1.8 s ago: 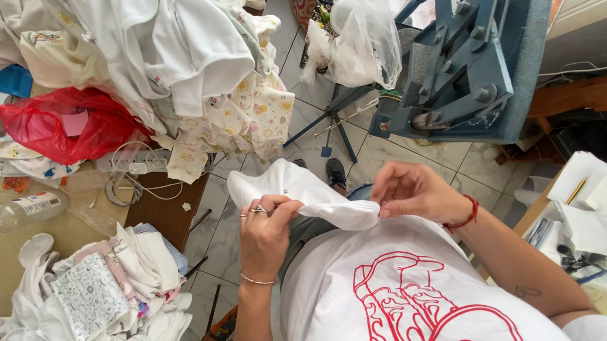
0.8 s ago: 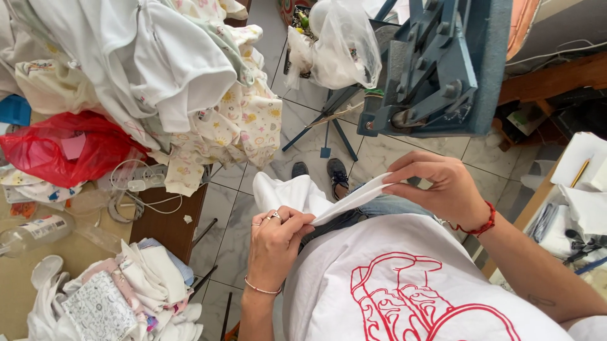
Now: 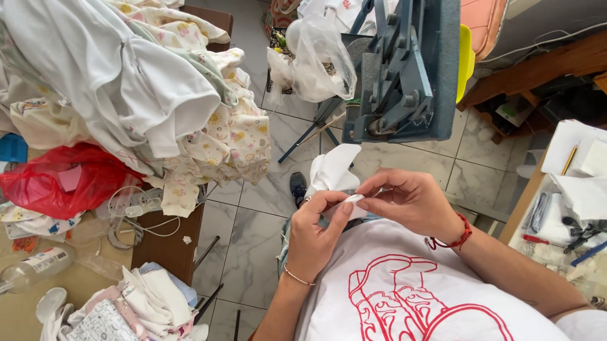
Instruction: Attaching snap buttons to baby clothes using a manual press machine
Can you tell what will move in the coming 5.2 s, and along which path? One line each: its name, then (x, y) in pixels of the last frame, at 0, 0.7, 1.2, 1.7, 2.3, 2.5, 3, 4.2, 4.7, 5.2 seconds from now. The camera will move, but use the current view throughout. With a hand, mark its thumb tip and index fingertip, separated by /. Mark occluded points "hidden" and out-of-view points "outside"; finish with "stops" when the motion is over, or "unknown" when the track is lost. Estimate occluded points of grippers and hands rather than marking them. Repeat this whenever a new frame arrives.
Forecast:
white baby garment: (334, 175) (340, 164) (342, 152) (316, 124) (329, 118) (328, 109) (333, 118) (356, 144) (355, 154) (353, 148)
left hand: (348, 204)/(349, 202) (367, 204)/(354, 189) (364, 173)/(362, 174) (350, 126)/(349, 133) (353, 122)/(350, 127) (353, 127)/(351, 132) (351, 126)/(348, 128) (378, 165)/(375, 171) (374, 167)/(372, 167) (374, 168)/(373, 168)
right hand: (362, 204)/(360, 191) (369, 201)/(368, 192) (374, 172)/(368, 169) (412, 147)/(388, 131) (401, 148)/(384, 135) (392, 141)/(385, 125) (374, 127)/(380, 115) (410, 45)/(413, 48) (408, 51)/(417, 53) (371, 130)/(376, 123)

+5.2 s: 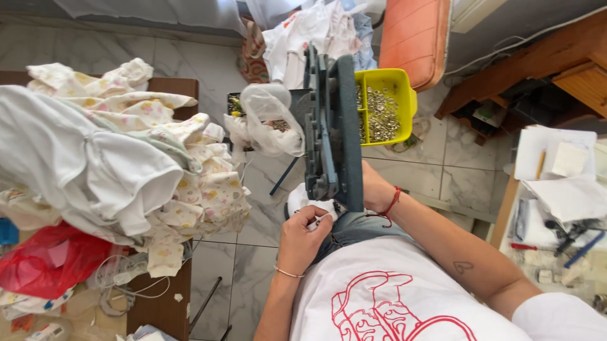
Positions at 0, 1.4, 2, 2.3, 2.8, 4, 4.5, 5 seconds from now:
white baby garment: (308, 202) (293, 205) (297, 206) (318, 203) (279, 183) (275, 179) (311, 220) (291, 307)
left hand: (330, 218)/(330, 218) (318, 213)/(319, 212) (320, 216)/(322, 212) (311, 196)/(315, 197) (302, 188)/(304, 189) (300, 188)/(303, 188) (291, 243)/(292, 241) outside
right hand: (324, 181)/(327, 175) (330, 168)/(332, 165) (332, 178)/(330, 171) (328, 186)/(327, 178) (329, 178)/(330, 175) (317, 183)/(317, 170) (330, 222)/(335, 214) (350, 260)/(345, 252)

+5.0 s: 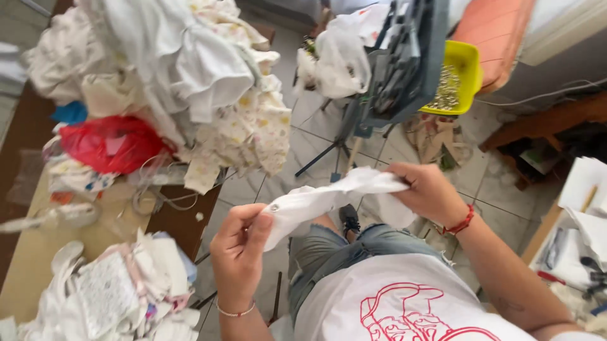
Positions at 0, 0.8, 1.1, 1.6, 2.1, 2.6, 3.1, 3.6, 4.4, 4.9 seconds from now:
white baby garment: (327, 197) (106, 55) (111, 45) (171, 64) (136, 41) (141, 41) (152, 48) (142, 34) (124, 25) (118, 22)
left hand: (263, 218)/(266, 217) (0, 76)/(14, 79) (17, 80)/(22, 81) (173, 138)/(175, 138) (76, 103)/(91, 96) (120, 111)/(125, 121) (140, 133)/(140, 133) (107, 59)/(108, 65) (112, 35)/(98, 25) (108, 29)/(102, 22)
right hand: (385, 188)/(382, 179) outside outside (194, 68)/(175, 63) (181, 44)/(198, 62) (192, 46)/(199, 55) (215, 48)/(193, 49) (203, 54)/(211, 52) (159, 39)/(156, 28) (111, 31)/(121, 35)

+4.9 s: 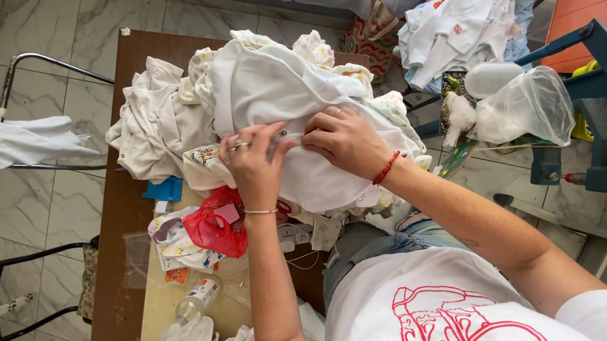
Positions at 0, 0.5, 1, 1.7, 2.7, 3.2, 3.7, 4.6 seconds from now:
white baby garment: (303, 128) (293, 128) (298, 130) (310, 127) (297, 126) (303, 123) (312, 118) (312, 121)
left hand: (293, 138)/(280, 129) (222, 170)/(208, 168) (277, 136)/(272, 137) (278, 117)/(255, 106) (272, 115)/(262, 122) (282, 111)/(270, 115) stops
right hand: (301, 141)/(310, 142) (300, 139)/(305, 135) (291, 125)/(298, 122) (307, 68)/(315, 68) (293, 104)/(300, 102) (321, 93)/(324, 89) (393, 133)/(393, 125) (391, 128)/(398, 118)

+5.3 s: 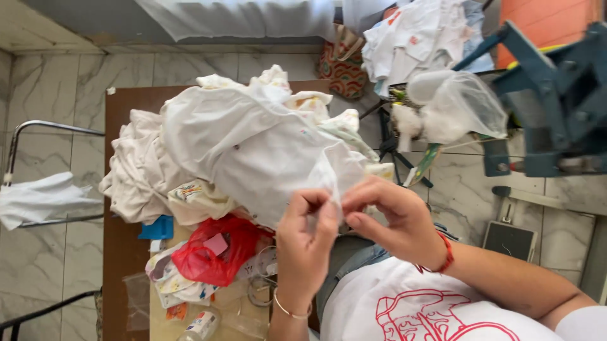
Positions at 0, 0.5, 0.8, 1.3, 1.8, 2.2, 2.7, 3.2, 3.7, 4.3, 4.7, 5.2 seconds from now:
white baby garment: (266, 152) (494, 247) outside outside (599, 219) (580, 210) (549, 198) (542, 194) (542, 189) (538, 193) (522, 196) (511, 194)
right hand: (351, 220)/(345, 210) outside outside (541, 79)/(542, 78) (541, 73)/(546, 76) (567, 75)/(566, 78) (538, 156)/(546, 159) (544, 159)/(545, 159) (585, 85)/(590, 85) (602, 91)/outside (552, 154)/(553, 149) (536, 165)/(537, 164)

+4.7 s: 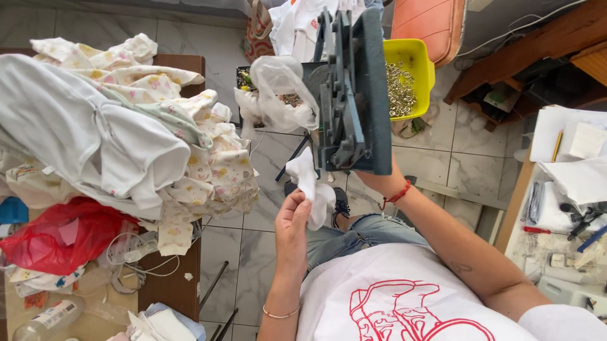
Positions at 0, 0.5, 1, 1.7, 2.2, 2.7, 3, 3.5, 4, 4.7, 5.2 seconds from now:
white baby garment: (310, 187) (313, 185) (309, 181) (313, 186) (329, 180) (281, 147) (295, 146) (275, 154) (289, 155) (334, 179) (326, 176)
left hand: (308, 202)/(309, 202) (315, 202)/(315, 202) (319, 200)/(317, 205) (322, 198)/(322, 185) (319, 171)/(318, 172) (311, 157)/(309, 158) (310, 157)/(308, 158) (308, 155)/(308, 156) (314, 177)/(316, 174) (355, 198)/(353, 198) (347, 194)/(345, 196)
right hand: (339, 147)/(340, 142) (336, 157)/(338, 156) (320, 217)/(323, 197) (332, 200)/(331, 201) (343, 168)/(339, 162) (357, 172)/(350, 167) (368, 178)/(367, 178) (363, 153)/(356, 144) (346, 182)/(344, 183) (363, 68)/(369, 66) (376, 60)/(368, 55)

